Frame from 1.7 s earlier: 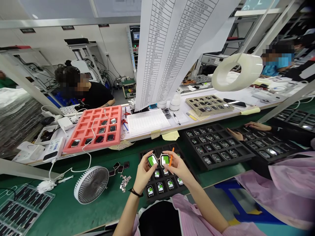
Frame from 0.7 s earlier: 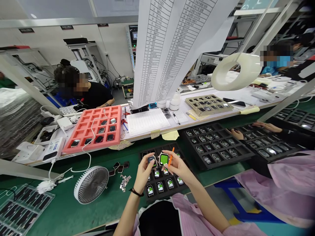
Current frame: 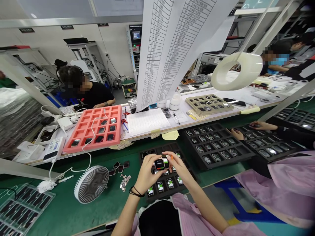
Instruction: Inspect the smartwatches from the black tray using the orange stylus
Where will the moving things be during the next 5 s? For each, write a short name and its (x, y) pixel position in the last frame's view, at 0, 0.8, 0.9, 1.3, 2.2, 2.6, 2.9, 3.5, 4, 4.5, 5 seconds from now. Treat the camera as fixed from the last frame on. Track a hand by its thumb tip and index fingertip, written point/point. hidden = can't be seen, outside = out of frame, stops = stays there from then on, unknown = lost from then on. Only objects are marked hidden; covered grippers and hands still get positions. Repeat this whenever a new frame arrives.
orange stylus: (173, 157) (171, 164) (171, 164) (169, 165) (181, 159) (180, 159) (179, 161) (180, 162) (180, 163) (183, 160) (184, 167)
smartwatch body: (159, 165) (159, 169) (159, 169) (160, 169) (153, 161) stops
smartwatch body: (165, 162) (164, 167) (164, 167) (164, 166) (157, 159) (156, 159) (155, 159) (158, 160) stops
left hand: (162, 169)/(161, 156) (164, 172)/(164, 161) (163, 171)/(165, 161) (164, 171)/(166, 160) (159, 166)/(156, 153) (158, 166)/(155, 153) (157, 166)/(153, 153) (157, 167)/(156, 154) (155, 168)/(156, 154) (157, 163)/(155, 152) (158, 164)/(156, 151)
right hand: (167, 156)/(162, 155) (165, 169)/(158, 162) (165, 170)/(159, 162) (162, 172)/(159, 161) (178, 155)/(168, 162) (177, 155)/(168, 163) (173, 157)/(164, 164) (166, 158)/(158, 165) (167, 158)/(159, 166) (171, 152)/(164, 156) (175, 154)/(168, 165)

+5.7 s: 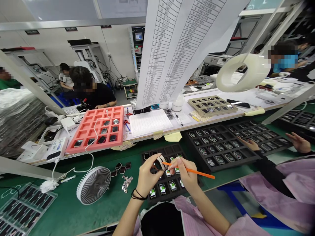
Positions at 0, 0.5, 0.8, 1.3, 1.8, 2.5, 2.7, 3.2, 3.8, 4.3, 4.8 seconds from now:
orange stylus: (189, 170) (190, 170) (179, 168) (183, 165) (185, 163) (172, 151) (172, 153) (165, 156) (172, 153) (166, 160) (163, 160)
smartwatch body: (159, 163) (158, 162) (160, 161) (161, 159) (153, 154) (164, 151) stops
smartwatch body: (162, 161) (162, 160) (166, 159) (167, 159) (169, 157) (171, 149) stops
left hand: (161, 167)/(162, 155) (160, 166)/(162, 154) (162, 166)/(163, 152) (165, 165)/(161, 152) (158, 158)/(152, 148) (163, 154)/(164, 149) (160, 156)/(161, 152) (155, 163)/(157, 163) (154, 167)/(155, 164) (158, 163)/(157, 161) (160, 166)/(159, 160)
right hand: (178, 159)/(169, 171) (176, 160)/(173, 166) (161, 164)/(174, 166) (168, 158)/(177, 164) (171, 154)/(179, 161) (167, 147)/(168, 146) (169, 148)/(170, 149) (164, 156)/(164, 155) (170, 154)/(169, 154) (165, 159)/(163, 158) (162, 156)/(162, 159)

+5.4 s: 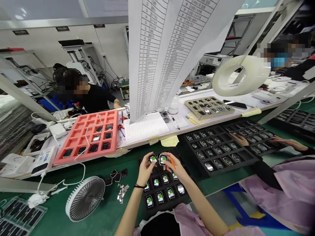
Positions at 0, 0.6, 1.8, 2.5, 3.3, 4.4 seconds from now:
orange stylus: (172, 162) (174, 170) (180, 170) (176, 174) stops
smartwatch body: (153, 159) (150, 165) (148, 168) (148, 167) (147, 169) (148, 170)
smartwatch body: (163, 159) (161, 165) (163, 166) (161, 166) stops
left hand: (155, 160)/(153, 153) (152, 164)/(152, 158) (146, 166)/(149, 158) (148, 169)/(148, 158) (147, 168)/(148, 160) (150, 170)/(149, 160)
right hand: (163, 160)/(162, 155) (163, 164)/(160, 158) (167, 166)/(162, 159) (163, 171)/(161, 159) stops

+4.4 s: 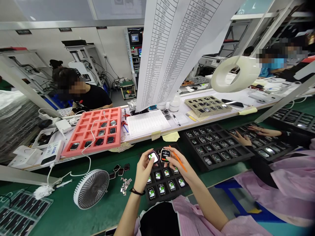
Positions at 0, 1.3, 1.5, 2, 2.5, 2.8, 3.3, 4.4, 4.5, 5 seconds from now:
smartwatch body: (153, 157) (153, 159) (154, 156) (152, 160) (154, 158) (153, 159) (152, 158) (153, 160) (154, 167) hidden
left hand: (155, 157)/(153, 150) (152, 155)/(155, 152) (156, 158)/(154, 148) (152, 155)/(155, 154) (158, 160)/(156, 151) (154, 156)/(155, 152) (154, 157)/(154, 151) (156, 166)/(154, 155) (154, 172)/(155, 161) (164, 167)/(161, 151)

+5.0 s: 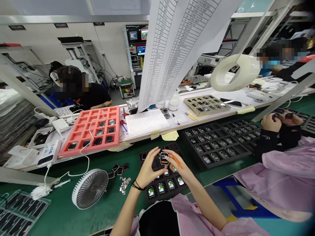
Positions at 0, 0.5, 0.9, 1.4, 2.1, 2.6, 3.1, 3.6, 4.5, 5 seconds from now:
orange stylus: (176, 160) (179, 162) (180, 162) (176, 162) (179, 163) (177, 162) (183, 161) stops
left hand: (164, 167)/(160, 150) (167, 166)/(164, 155) (168, 167)/(165, 156) (165, 163)/(165, 154) (166, 164)/(165, 154) (165, 164)/(164, 154) (168, 164)/(165, 154) (170, 167)/(167, 155) stops
right hand: (166, 156)/(163, 151) (167, 159)/(162, 155) (167, 160)/(161, 158) (164, 160)/(160, 150) (166, 160)/(161, 150) (164, 160)/(160, 150) (169, 155)/(162, 150) (169, 158)/(161, 155) stops

